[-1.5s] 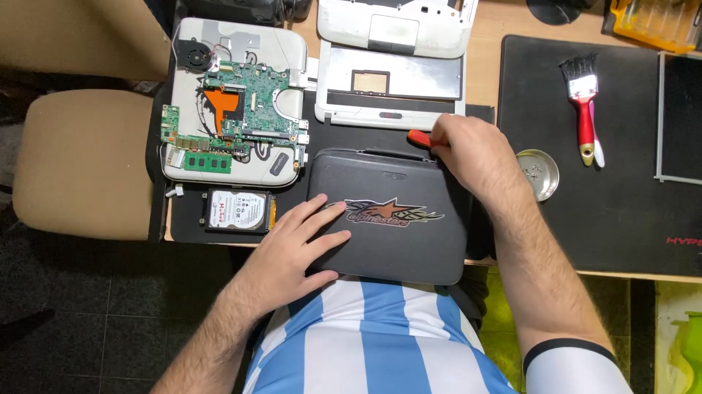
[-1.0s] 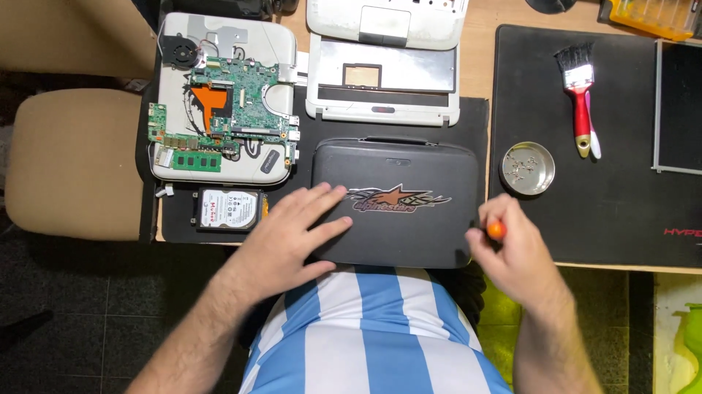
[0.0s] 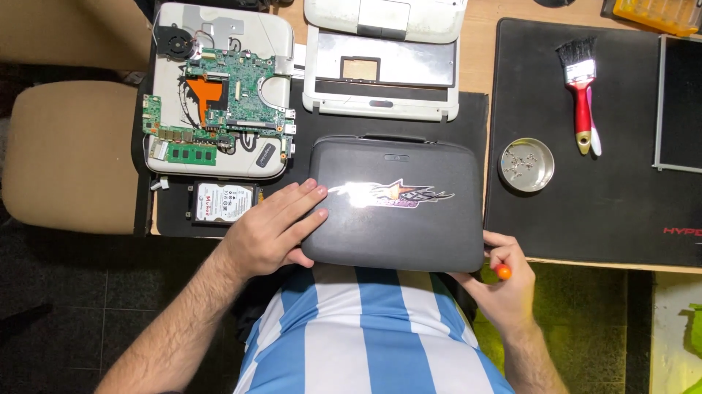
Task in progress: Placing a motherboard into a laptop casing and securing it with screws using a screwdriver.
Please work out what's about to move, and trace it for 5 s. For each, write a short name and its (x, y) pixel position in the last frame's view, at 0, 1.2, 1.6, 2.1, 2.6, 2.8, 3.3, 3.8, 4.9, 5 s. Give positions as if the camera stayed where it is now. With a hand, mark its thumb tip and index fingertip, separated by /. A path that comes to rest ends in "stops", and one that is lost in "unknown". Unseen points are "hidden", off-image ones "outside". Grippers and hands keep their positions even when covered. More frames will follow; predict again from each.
orange-handled screwdriver: (502, 271) (471, 249) (467, 247) (465, 251) (466, 245) (471, 235) (490, 217) (488, 190) stops
black laptop casing: (393, 204) (412, 156) (410, 154) (411, 156) (400, 137) stops
left hand: (309, 269)/(325, 212) (392, 153)/(388, 107) (405, 153)/(396, 94) (404, 171)/(396, 104) (380, 253)/(361, 186) (380, 252)/(361, 181) (381, 249)/(362, 185) (362, 224)/(357, 205) (323, 221)/(313, 228) (323, 221)/(313, 228)
right hand: (455, 268)/(493, 273) (436, 273)/(471, 254) (435, 271)/(467, 251) (434, 271)/(468, 252) (436, 265)/(474, 251) (438, 259)/(470, 236) (485, 228)/(497, 199) (449, 216)/(451, 224) (286, 135)/(270, 104) (287, 134)/(275, 102)

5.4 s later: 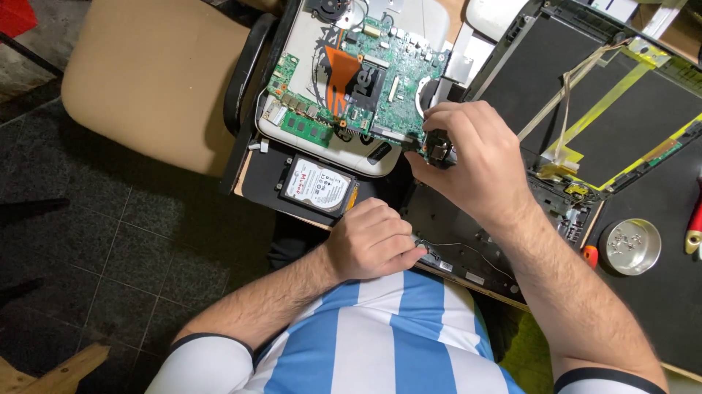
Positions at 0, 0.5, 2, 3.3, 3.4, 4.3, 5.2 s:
green motherboard: (399, 88) (389, 94) (394, 93) (390, 92) (390, 92) (393, 87) (403, 103)
cooling fan with metal heatsink plate: (347, 11) (347, 11) (347, 11) (343, 12) (344, 13) (345, 7) outside
left hand: (427, 250)/(409, 250) (410, 232)/(393, 233) (323, 132)/(323, 108) (311, 83)/(292, 53) (309, 81)/(288, 52) (377, 146)/(367, 132) (381, 150)/(380, 122)
right hand: (410, 148)/(427, 126) (404, 153)/(414, 130) (392, 127)/(394, 73) (372, 50)/outside (367, 53)/outside (367, 44)/outside (399, 30)/outside

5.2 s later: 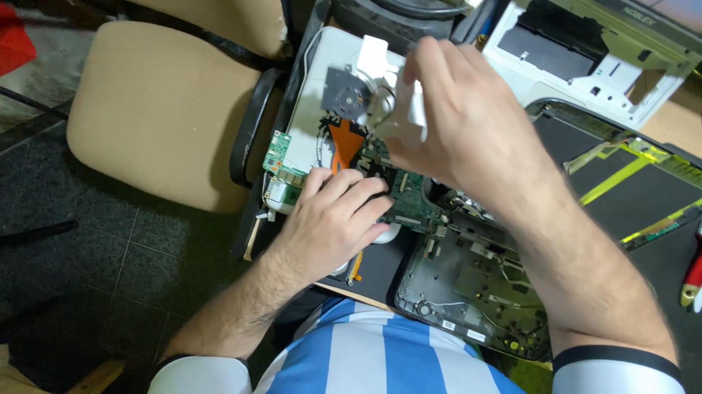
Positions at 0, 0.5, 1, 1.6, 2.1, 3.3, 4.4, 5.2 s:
green motherboard: (408, 188) (410, 185) (409, 184) (385, 136) (377, 122) (394, 166) stops
cooling fan with metal heatsink plate: (373, 96) (511, 234) (482, 291) (466, 291) (472, 282) (485, 329) (469, 327) (451, 280)
left hand: (387, 224)/(386, 203) (384, 227)/(391, 200) (382, 229)/(382, 201) (364, 181)/(347, 161) (355, 170)/(350, 140) (462, 342)/(457, 285) (456, 328)/(456, 295) (396, 291)/(397, 293)
right hand: (404, 126)/(412, 94) (512, 283)/(567, 240) (481, 330)/(524, 304) (465, 328)/(505, 303) (470, 316)/(512, 296) (484, 354)/(524, 357) (482, 354)/(514, 360) (455, 309)/(491, 291)

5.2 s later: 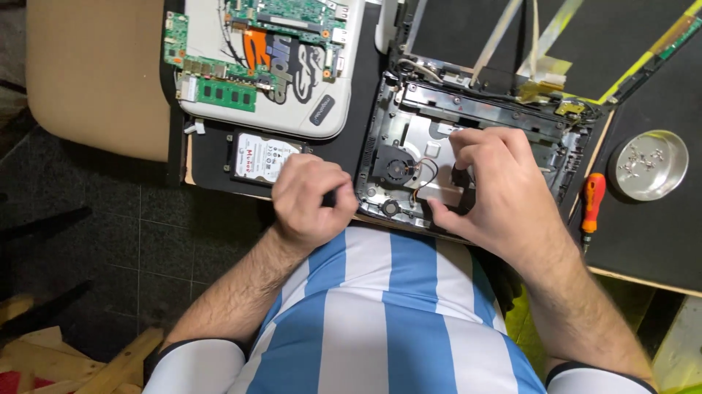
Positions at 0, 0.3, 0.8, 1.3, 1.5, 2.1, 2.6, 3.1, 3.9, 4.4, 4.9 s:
orange-handled screwdriver: (591, 211) (591, 211) (591, 211) (591, 211) (591, 211) (591, 211) (591, 204) (590, 216) (597, 213) (686, 164) (672, 197)
cooling fan with metal heatsink plate: (417, 164) (409, 158) (407, 158) (406, 158) (408, 157) (427, 155) (426, 151) (420, 156) stops
round metal screw dish: (649, 165) (649, 165) (649, 165) (649, 165) (649, 165) (649, 165) (649, 165) (649, 165) (649, 165) (649, 143) (621, 167)
left hand: (343, 177)/(345, 180) (350, 174)/(358, 180) (354, 175)/(362, 178) (356, 175)/(365, 179) (358, 173)/(364, 176) (435, 188)/(429, 176) (441, 181)/(443, 159) (438, 171)/(424, 137) (430, 192)/(425, 151) (439, 190)/(425, 144) (439, 187)/(426, 144)
right hand: (430, 200)/(464, 166) (426, 194)/(455, 160) (421, 193)/(449, 159) (421, 191)/(444, 156) (428, 203)/(453, 155) (494, 186)/(506, 179) (566, 213)/(596, 207) (598, 232)/(589, 228) (565, 193)/(581, 203) (595, 167)/(698, 121) (582, 194)/(672, 159)

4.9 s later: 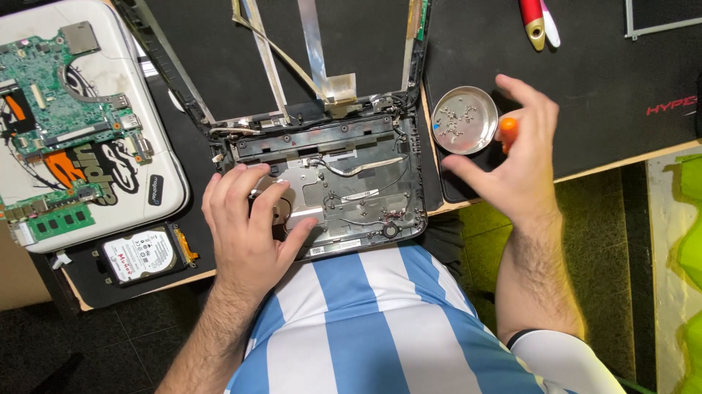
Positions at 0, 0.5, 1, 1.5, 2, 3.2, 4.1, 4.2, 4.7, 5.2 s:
orange-handled screwdriver: (508, 131) (510, 116) (499, 115) (510, 111) (527, 109) (329, 146) (553, 116) (544, 120) (504, 113) (491, 110)
cooling fan with metal heatsink plate: (294, 197) (295, 196) (294, 192) (293, 194) (294, 196) (289, 182) (297, 179) stops
left hand: (315, 217)/(282, 186) (314, 214)/(282, 185) (313, 214)/(282, 187) (309, 209)/(282, 193) (299, 198)/(275, 189) (309, 203)/(302, 192) (308, 199)/(302, 193) stops
right hand: (441, 161)/(495, 97) (499, 109)/(517, 100) (486, 105)/(502, 100) (498, 101)/(515, 96) (520, 95)/(534, 94) (329, 154)/(343, 116) (542, 104)/(539, 109) (527, 115)/(529, 114) (483, 111)/(491, 102) (468, 103)/(484, 99)

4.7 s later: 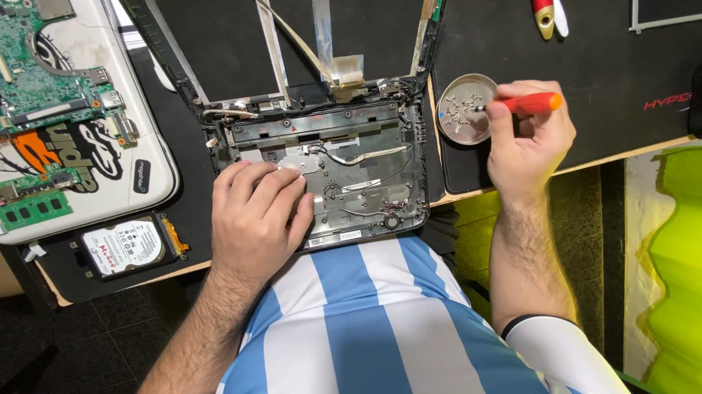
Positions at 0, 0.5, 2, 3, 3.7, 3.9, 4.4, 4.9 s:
orange-handled screwdriver: (519, 104) (505, 100) (364, 147) (350, 153) stops
right hand: (495, 101)/(502, 92) (479, 92)/(494, 88) (349, 153)/(369, 122) (334, 160)/(351, 133) stops

